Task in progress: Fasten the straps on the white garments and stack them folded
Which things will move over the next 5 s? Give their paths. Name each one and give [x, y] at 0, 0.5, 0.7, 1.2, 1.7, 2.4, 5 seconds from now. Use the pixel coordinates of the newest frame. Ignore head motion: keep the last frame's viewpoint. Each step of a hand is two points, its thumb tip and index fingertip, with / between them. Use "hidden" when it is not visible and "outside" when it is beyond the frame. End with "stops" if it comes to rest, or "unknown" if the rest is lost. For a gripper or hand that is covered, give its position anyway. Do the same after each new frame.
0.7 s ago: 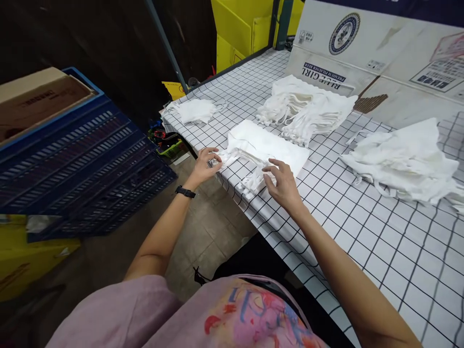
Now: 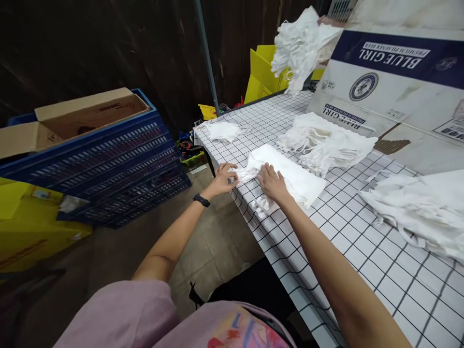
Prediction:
left hand: [239, 180]/[236, 182] [239, 164]/[242, 164] [270, 162]/[271, 154] [279, 165]/[278, 156] [326, 205]/[328, 200] [401, 241]/[414, 235] [334, 286]/[351, 286]
right hand: [258, 175]/[262, 166] [266, 167]/[268, 160] [280, 170]/[283, 164] [281, 181]/[283, 172] [333, 235]/[321, 225] [437, 261]/[432, 248] unknown

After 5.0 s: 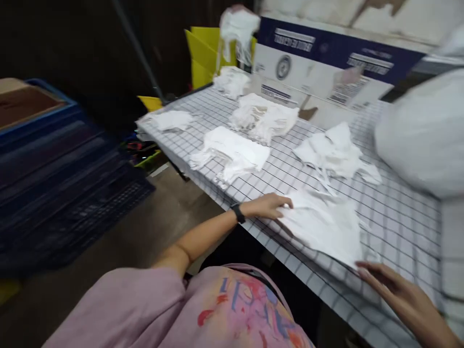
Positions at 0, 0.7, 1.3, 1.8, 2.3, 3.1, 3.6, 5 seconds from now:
white strappy camisole top: [324, 222] [319, 226] [340, 230] [374, 206] [374, 193] [354, 164] [405, 129] [403, 298]
left hand: [281, 216]/[291, 212] [289, 214]/[294, 209] [355, 207]/[356, 193] [325, 177]/[314, 172] [323, 148]/[306, 150] [312, 117]/[300, 112] [323, 60]/[328, 47] [291, 167]/[298, 159]

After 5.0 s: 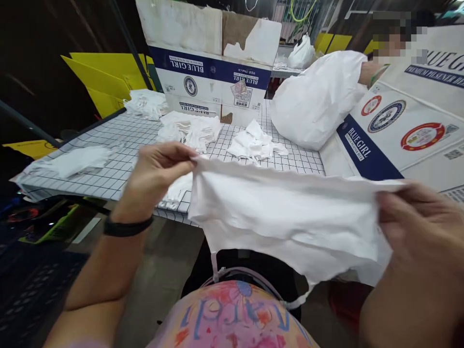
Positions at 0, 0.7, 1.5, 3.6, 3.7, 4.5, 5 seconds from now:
white strappy camisole top: [289, 217] [254, 178] [252, 180] [252, 176] [253, 177] [258, 178] [257, 176]
left hand: [200, 165]/[202, 157] [227, 163]/[230, 161] [288, 191]/[293, 184] [291, 194]/[290, 180] [291, 194]/[290, 180] [264, 194]/[266, 196] [268, 186]/[265, 188]
right hand: [368, 190]/[377, 185] [285, 171]/[287, 172] [291, 193]/[292, 193] [293, 253]/[282, 248] [295, 252]/[285, 245] [291, 213]/[285, 213] [281, 194]/[278, 195]

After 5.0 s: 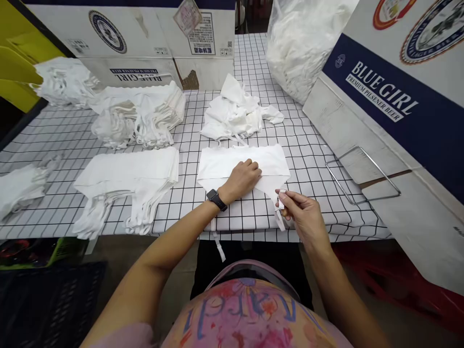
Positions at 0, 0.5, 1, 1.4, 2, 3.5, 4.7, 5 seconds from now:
loose heap of white garments: [236, 113] [236, 113] [236, 113] [236, 113] [236, 113] [222, 118] stops
left hand: [260, 175]/[257, 177] [258, 170]/[259, 173] [260, 170]/[259, 174] [259, 170]/[258, 175] [261, 170]/[256, 177] [232, 120]/[233, 113] [261, 171]/[261, 173] [261, 171]/[258, 177]
right hand: [278, 193]/[275, 191] [265, 177]/[264, 181] [258, 172]/[260, 177] [258, 170]/[262, 181] [261, 172]/[263, 180] [262, 173]/[262, 179] [263, 175]/[264, 181] [260, 173]/[262, 179]

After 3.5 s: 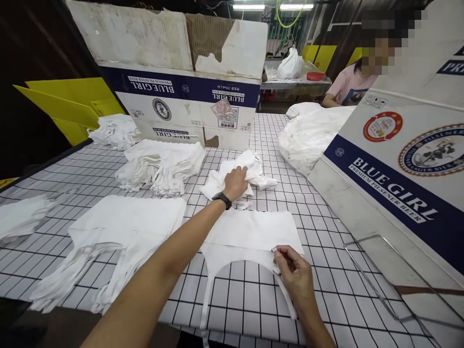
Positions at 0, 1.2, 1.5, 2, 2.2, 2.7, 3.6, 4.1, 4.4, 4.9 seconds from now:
left hand: [245, 181]/[247, 174] [272, 244]/[272, 246] [272, 245]/[268, 250] [271, 241]/[265, 252] [270, 242]/[265, 252] [271, 241]/[266, 252] [272, 243]/[270, 248] [271, 242]/[269, 246] [269, 240]/[264, 249] [268, 239]/[264, 250]

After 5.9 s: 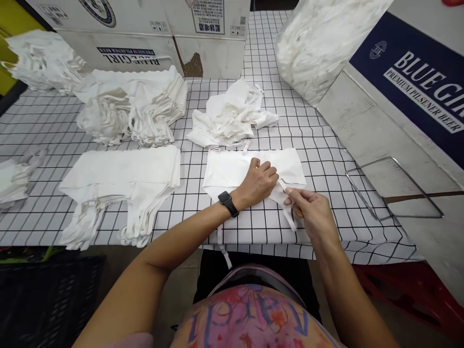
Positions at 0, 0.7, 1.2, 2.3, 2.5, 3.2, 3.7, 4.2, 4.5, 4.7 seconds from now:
white strappy camisole top: [254, 172] [261, 180] [256, 189] [251, 195] [251, 192] [254, 182] [257, 176] stops
left hand: [272, 175]/[269, 184] [225, 191]/[231, 186] [212, 257]/[232, 254] [226, 252]/[228, 253] [228, 254]/[229, 254] [228, 194]/[232, 189] [237, 182]/[237, 184] [241, 184]/[235, 190] stops
right hand: [285, 188]/[284, 193] [260, 262]/[257, 258] [224, 276]/[231, 281] [230, 267]/[223, 245] [228, 252]/[225, 239] [232, 217]/[235, 217] [231, 194]/[234, 201] [233, 187]/[238, 199] stops

